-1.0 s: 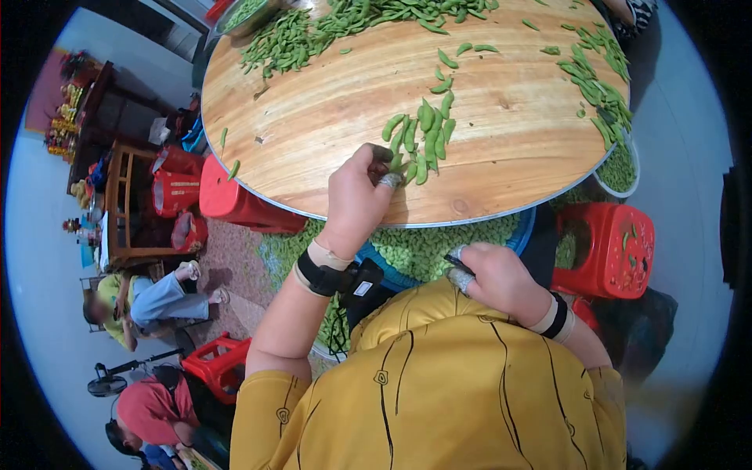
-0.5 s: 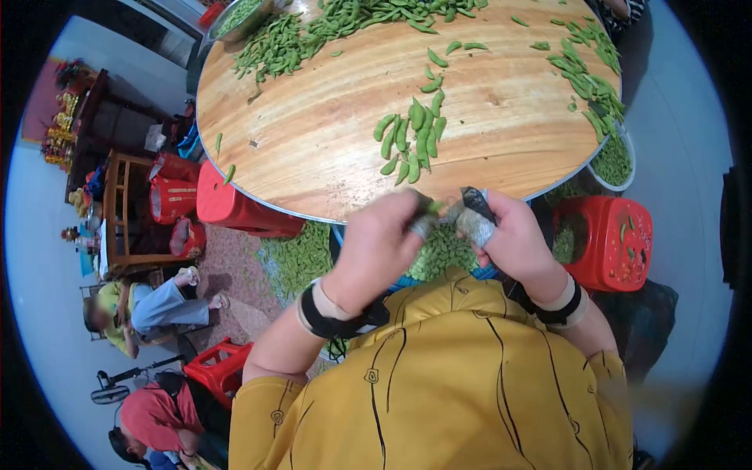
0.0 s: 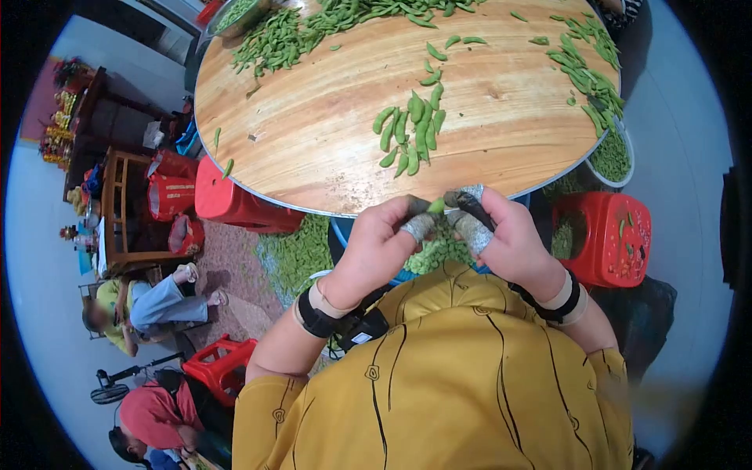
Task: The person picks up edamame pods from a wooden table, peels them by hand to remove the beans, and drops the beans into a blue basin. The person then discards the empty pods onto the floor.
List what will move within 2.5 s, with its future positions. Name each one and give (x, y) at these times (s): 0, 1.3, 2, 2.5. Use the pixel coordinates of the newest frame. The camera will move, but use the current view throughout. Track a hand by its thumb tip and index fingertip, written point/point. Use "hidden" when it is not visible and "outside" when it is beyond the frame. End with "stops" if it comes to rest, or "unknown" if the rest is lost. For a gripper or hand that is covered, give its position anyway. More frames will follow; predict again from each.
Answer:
green edamame pod: (436, 207) (446, 233) hidden hidden
left hand: (427, 228)/(437, 220) (431, 228)/(442, 235) (367, 255)/(361, 247) (383, 182)/(384, 174)
right hand: (463, 229)/(453, 208) (458, 242)/(449, 223) (441, 259)/(442, 246) (453, 252)/(454, 241)

